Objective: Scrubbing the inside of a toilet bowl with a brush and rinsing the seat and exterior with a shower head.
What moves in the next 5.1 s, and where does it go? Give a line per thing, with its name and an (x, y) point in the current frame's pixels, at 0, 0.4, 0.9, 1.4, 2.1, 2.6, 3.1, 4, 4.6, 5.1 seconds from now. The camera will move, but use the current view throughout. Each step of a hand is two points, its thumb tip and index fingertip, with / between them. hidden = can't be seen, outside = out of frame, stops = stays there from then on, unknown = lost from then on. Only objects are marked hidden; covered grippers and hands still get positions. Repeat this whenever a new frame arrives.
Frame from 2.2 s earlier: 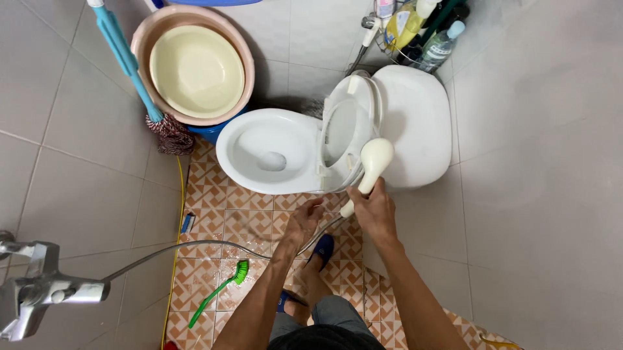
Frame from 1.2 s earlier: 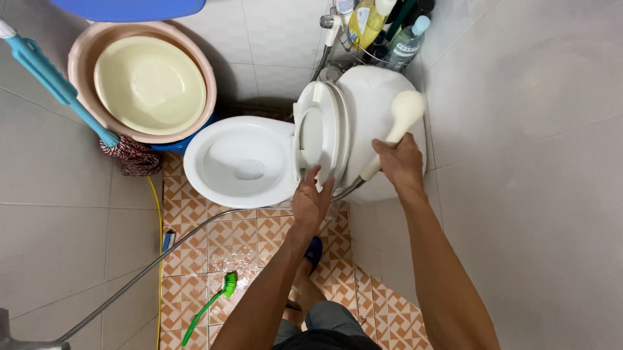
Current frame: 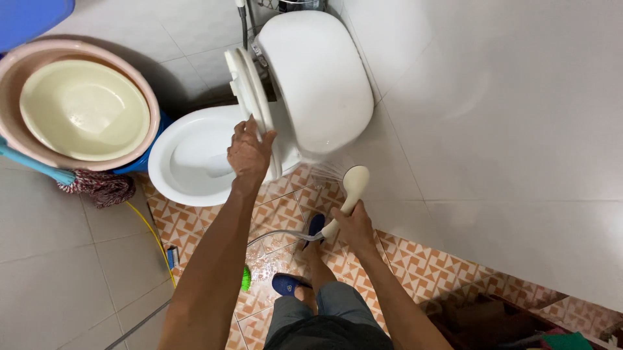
cream shower head with hose: (353, 190) (399, 151) (336, 183) (283, 159) (253, 102) (218, 111) (195, 168) (284, 190) (260, 190) (303, 211)
white toilet seat: (247, 105) (235, 111) (227, 112) (213, 114) (207, 119) (168, 142) (154, 150) (151, 153) (178, 127) (181, 129)
white toilet lid: (263, 105) (258, 116) (249, 115) (226, 116) (206, 118) (177, 137) (165, 132) (181, 137) (196, 131) (213, 137)
left hand: (275, 135)/(251, 118) (262, 141)/(241, 130) (253, 144)/(235, 130) (236, 146)/(215, 133) (226, 152)/(208, 139) (182, 170)/(172, 163) (173, 173)/(165, 169) (184, 181)/(155, 179) (209, 158)/(183, 159) (214, 154)/(185, 156)
right hand: (334, 210)/(345, 206) (371, 167)/(382, 166) (319, 205)/(332, 199) (276, 190)/(290, 181) (257, 138)/(270, 119) (215, 149)/(227, 140) (203, 193)/(212, 176) (275, 212)/(287, 200) (268, 211)/(273, 197) (290, 233)/(296, 227)

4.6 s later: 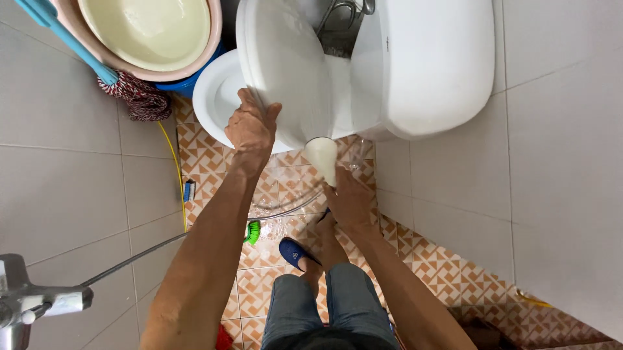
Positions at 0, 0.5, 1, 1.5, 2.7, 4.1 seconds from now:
cream shower head with hose: (323, 159) (355, 195) (375, 197) (401, 135) (324, 59) (363, 180)
white toilet seat: (247, 58) (242, 57) (303, 65) (324, 62) (286, 65) (335, 54)
white toilet lid: (289, 70) (292, 77) (330, 79) (357, 66) (364, 44) (364, 44)
left hand: (279, 107)/(250, 98) (287, 103)/(254, 95) (349, 100)/(318, 81) (348, 114)/(343, 109) (285, 120)/(272, 116) (337, 126)/(333, 125)
right hand: (325, 185)/(335, 172) (336, 214)/(340, 209) (352, 211)/(357, 207) (373, 165)/(389, 160) (329, 109)/(342, 90) (349, 213)/(365, 208)

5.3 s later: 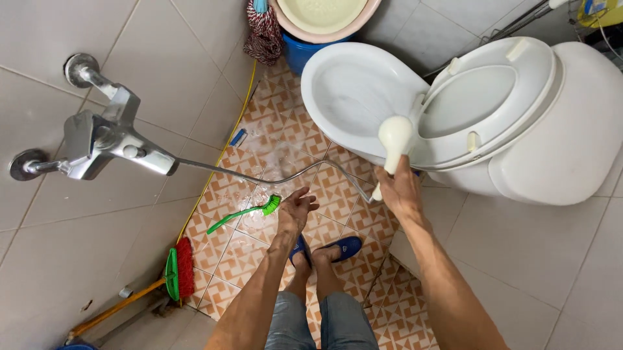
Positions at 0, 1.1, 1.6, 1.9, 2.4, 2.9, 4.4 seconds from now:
cream shower head with hose: (394, 143) (446, 117) (69, 133) outside outside hidden hidden
green toilet brush: (246, 211) (246, 211) (246, 211) (246, 211) (246, 211) (246, 211) (370, 178)
left hand: (307, 199)/(308, 188) (260, 169)/(230, 143) (128, 227)/(58, 206) (146, 310)/(105, 314) (200, 304)/(192, 297) (232, 238)/(231, 237) (367, 198)/(366, 199)
right hand: (378, 169)/(393, 157) (427, 155)/(451, 146) (125, 119)/(113, 108) outside (17, 268)/outside (282, 197)/(284, 190) (371, 206)/(375, 208)

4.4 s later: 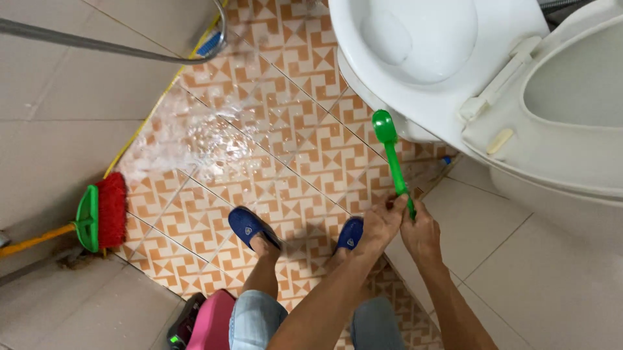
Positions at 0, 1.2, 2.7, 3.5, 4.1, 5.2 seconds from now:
green toilet brush: (392, 156) (408, 141) (311, 171) (290, 134) (281, 145) (354, 90)
left hand: (406, 193)/(399, 192) (370, 203)/(366, 193) (332, 173)/(317, 165) (288, 183)/(275, 176) (291, 176)/(275, 171) (318, 166)/(303, 160)
right hand: (405, 206)/(407, 209) (415, 174)/(420, 175) (330, 204)/(335, 193) (326, 178)/(315, 181) (307, 175)/(310, 176) (362, 127)/(378, 131)

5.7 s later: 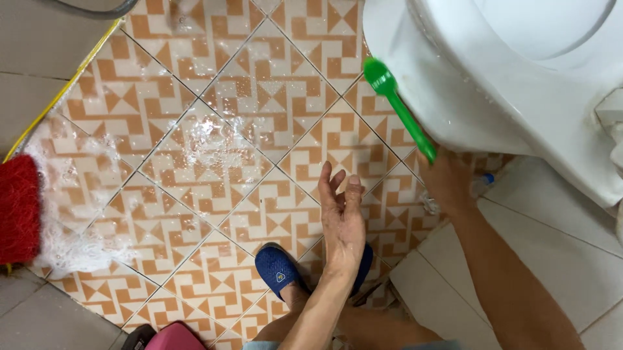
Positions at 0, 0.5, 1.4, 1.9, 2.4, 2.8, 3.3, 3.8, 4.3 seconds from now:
green toilet brush: (399, 107) (427, 103) (404, 88) (417, 115) (426, 140) (412, 131) (411, 172) (450, 181) (456, 172)
left hand: (352, 175)/(324, 161) (358, 171)/(329, 156) (370, 179)/(338, 159) (368, 180)/(337, 161) (363, 182)/(331, 162) (365, 184)/(333, 165) (370, 188)/(341, 168) (374, 194)/(343, 178) (377, 196)/(347, 178)
right hand: (416, 149)/(435, 158) (433, 155)/(432, 172) (418, 151)/(428, 164) (428, 169)/(436, 183) (435, 192)/(448, 202) (417, 181)/(422, 196) (410, 218)/(409, 236) (441, 206)/(431, 227) (447, 192)/(429, 198)

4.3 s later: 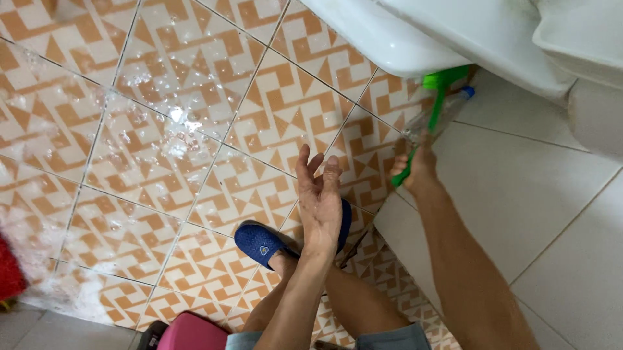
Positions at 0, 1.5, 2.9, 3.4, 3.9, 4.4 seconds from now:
green toilet brush: (435, 109) (431, 142) (476, 122) (435, 147) (380, 203) (388, 205)
left hand: (333, 161)/(305, 148) (369, 152)/(334, 131) (363, 177)/(335, 157) (313, 239)/(296, 224) (299, 270)/(280, 257) (304, 277)/(283, 261)
right hand: (429, 134)/(411, 144) (419, 169)/(401, 190) (444, 157)/(430, 182) (426, 171)/(422, 197) (387, 249)/(388, 266) (386, 226)/(388, 255)

